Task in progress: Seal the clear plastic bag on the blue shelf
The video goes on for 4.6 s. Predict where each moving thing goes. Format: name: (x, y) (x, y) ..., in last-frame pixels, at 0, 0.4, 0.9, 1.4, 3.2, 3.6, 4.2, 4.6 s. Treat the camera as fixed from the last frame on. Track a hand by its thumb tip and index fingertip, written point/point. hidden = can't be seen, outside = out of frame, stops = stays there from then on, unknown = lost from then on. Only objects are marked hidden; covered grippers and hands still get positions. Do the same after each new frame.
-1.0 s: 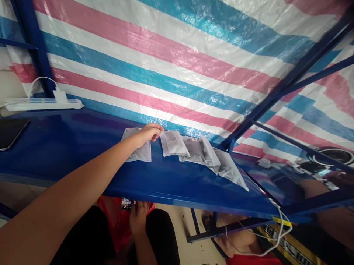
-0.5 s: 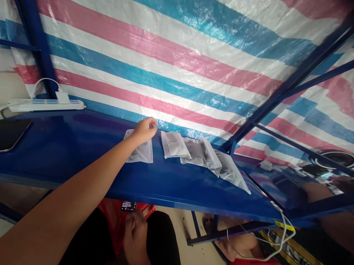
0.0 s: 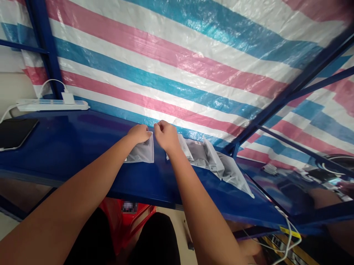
clear plastic bag with white label and dark contents: (141, 149) (138, 149) (141, 154) (142, 154) (137, 142) stops
left hand: (151, 135)/(149, 136) (148, 133)/(147, 136) (151, 136)/(150, 137) (150, 134)/(151, 135) (133, 126)/(132, 125) stops
right hand: (157, 129)/(156, 136) (154, 131)/(151, 136) (150, 135)/(150, 137) (153, 135)/(152, 139) (154, 145)/(156, 146) (155, 143)/(156, 143) (157, 140)/(158, 139) (158, 140)/(158, 135)

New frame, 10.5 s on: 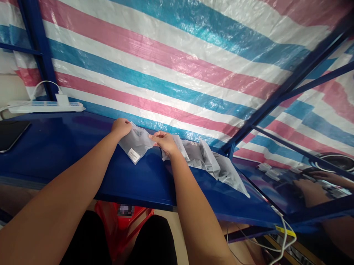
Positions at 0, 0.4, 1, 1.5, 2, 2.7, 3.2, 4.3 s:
left hand: (130, 127)/(131, 127) (130, 127)/(131, 127) (130, 127)/(132, 127) (134, 128)/(135, 128) (134, 128)/(136, 128) (137, 129)/(139, 131) stops
right hand: (149, 136)/(155, 138) (149, 137)/(151, 137) (149, 140)/(147, 136) (146, 140)/(146, 139) (148, 142)/(146, 135) (147, 141)/(145, 139) stops

